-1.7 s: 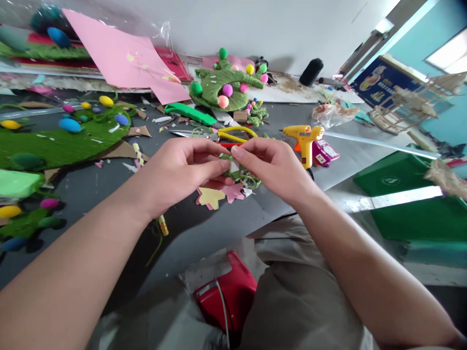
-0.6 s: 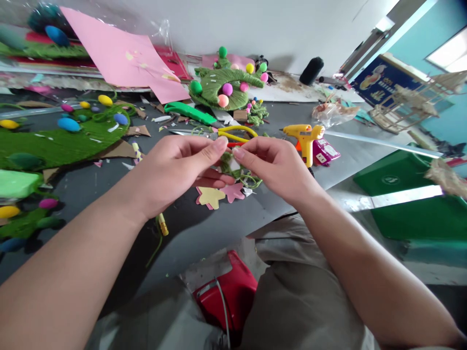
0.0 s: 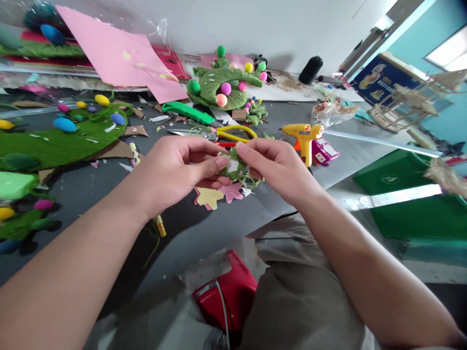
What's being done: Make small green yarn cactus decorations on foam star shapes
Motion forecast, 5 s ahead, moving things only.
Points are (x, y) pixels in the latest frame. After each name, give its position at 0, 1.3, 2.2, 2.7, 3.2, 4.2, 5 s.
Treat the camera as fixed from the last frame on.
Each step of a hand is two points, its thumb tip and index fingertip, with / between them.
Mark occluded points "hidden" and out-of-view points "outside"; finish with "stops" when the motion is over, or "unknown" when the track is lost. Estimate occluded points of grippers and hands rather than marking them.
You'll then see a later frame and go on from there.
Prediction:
white foam star wrapped in green yarn: (233, 164) (232, 165) (231, 168) (239, 186) (235, 175) (232, 169) (229, 174)
left hand: (236, 161)/(233, 158) (235, 162)/(228, 158) (241, 171)/(235, 164) (243, 184)/(244, 174) (236, 173)/(231, 162) (232, 156)/(231, 169) (234, 164)/(235, 159)
right hand: (235, 147)/(242, 168) (263, 128)/(264, 154) (226, 173)/(237, 174) (236, 187)/(240, 185) (259, 146)/(266, 159) (239, 176)/(236, 153) (236, 170)/(229, 162)

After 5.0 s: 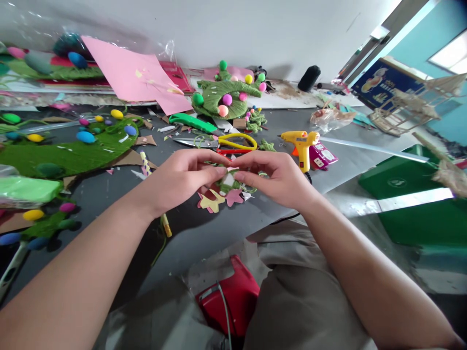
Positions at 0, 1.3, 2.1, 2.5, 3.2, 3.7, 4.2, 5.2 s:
white foam star wrapped in green yarn: (228, 180) (227, 170) (229, 168) (229, 168) (228, 167) (228, 167) (228, 166) (226, 163)
yellow hot glue gun: (302, 142) (310, 139) (282, 170) (280, 170) (281, 170) (283, 170) (283, 170) (305, 151)
left hand: (233, 171)/(234, 165) (229, 167)/(226, 164) (230, 171)/(229, 165) (231, 170)/(228, 164) (229, 169)/(226, 164) (230, 168)/(227, 164) (230, 169)/(226, 164) (224, 165)/(221, 160)
right hand: (235, 176)/(228, 169) (293, 150)/(292, 146) (269, 182)/(274, 192) (266, 183)/(272, 193) (267, 183)/(272, 191) (268, 182)/(266, 185) (268, 183)/(264, 185) (291, 154)/(287, 161)

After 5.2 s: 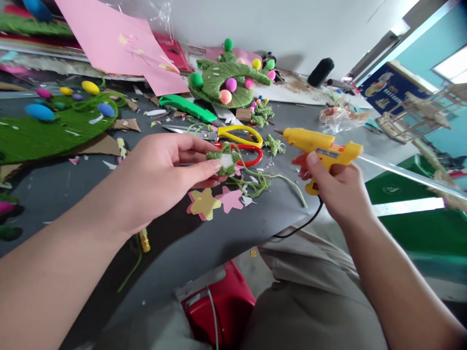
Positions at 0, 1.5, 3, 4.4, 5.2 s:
white foam star wrapped in green yarn: (226, 160) (240, 185) (239, 190) (238, 192) (241, 185)
yellow hot glue gun: (322, 152) (306, 150) stops
left hand: (224, 162)/(220, 157) (246, 184)/(242, 174) (238, 182)/(243, 175) (244, 182)/(241, 175) (243, 176)/(240, 168)
right hand: (306, 154)/(297, 163) (255, 179)/(249, 174) (240, 180)/(241, 180) (240, 195)/(245, 184) (253, 183)/(246, 178)

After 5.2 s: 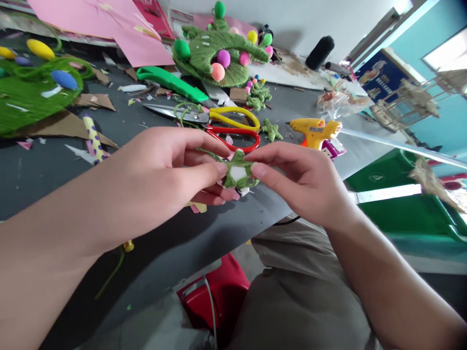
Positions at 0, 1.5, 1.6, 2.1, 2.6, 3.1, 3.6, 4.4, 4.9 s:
white foam star wrapped in green yarn: (238, 172) (233, 186) (233, 186) (232, 184) (228, 177) (228, 175) (231, 174) (240, 181) (250, 170)
left hand: (241, 161)/(236, 154) (238, 171)/(243, 167) (235, 166)/(241, 167) (238, 172)/(240, 165) (233, 163)/(239, 161) (231, 159)/(235, 158) (234, 160)/(238, 154) (241, 150)/(240, 154) (225, 152)/(221, 160)
right hand: (252, 170)/(244, 164) (245, 175)/(226, 175) (244, 175)/(227, 176) (248, 174)/(228, 168) (255, 176)/(228, 180) (259, 182)/(223, 166) (255, 171)/(228, 152) (245, 163)/(248, 163) (258, 158)/(261, 157)

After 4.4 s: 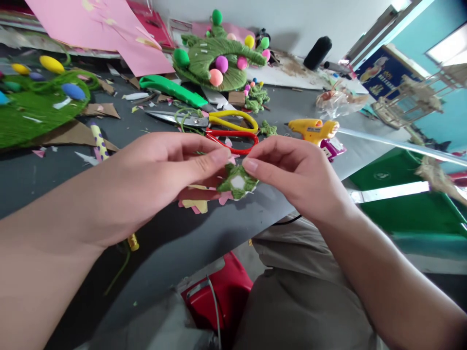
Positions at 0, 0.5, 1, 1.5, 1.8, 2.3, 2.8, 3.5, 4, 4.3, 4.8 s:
white foam star wrapped in green yarn: (238, 182) (248, 172) (239, 168) (240, 161) (236, 165) (237, 166) (235, 167) (237, 177) stops
left hand: (237, 153)/(237, 156) (223, 155)/(219, 162) (215, 134)/(187, 167) (241, 183)/(234, 154) (238, 179)/(234, 156) (243, 173)/(233, 168) (241, 174)/(235, 170) (242, 176)/(246, 163) stops
right hand: (242, 165)/(246, 165) (255, 159)/(258, 158) (250, 158)/(250, 159) (256, 152)/(257, 154) (247, 161)/(249, 157) (249, 156)/(250, 159) (246, 156)/(247, 159) (237, 161)/(246, 167) (242, 154)/(248, 167) (238, 157)/(249, 170) (235, 165)/(250, 169)

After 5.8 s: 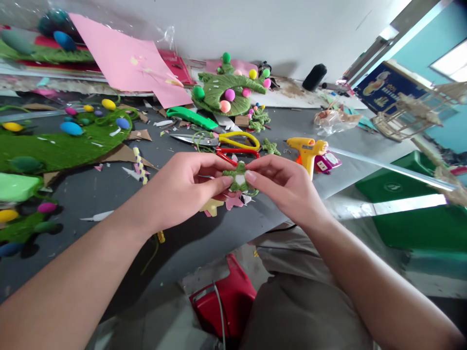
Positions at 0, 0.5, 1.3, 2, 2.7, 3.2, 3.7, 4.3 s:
white foam star wrapped in green yarn: (239, 179) (239, 190) (236, 185) (235, 180) (235, 185) stops
right hand: (243, 180)/(245, 171) (244, 175)/(237, 179) (247, 169)/(237, 175) (250, 180)/(248, 180) (244, 174)/(249, 180) (234, 183)/(241, 184) (237, 186)/(239, 183) (231, 186)/(237, 180)

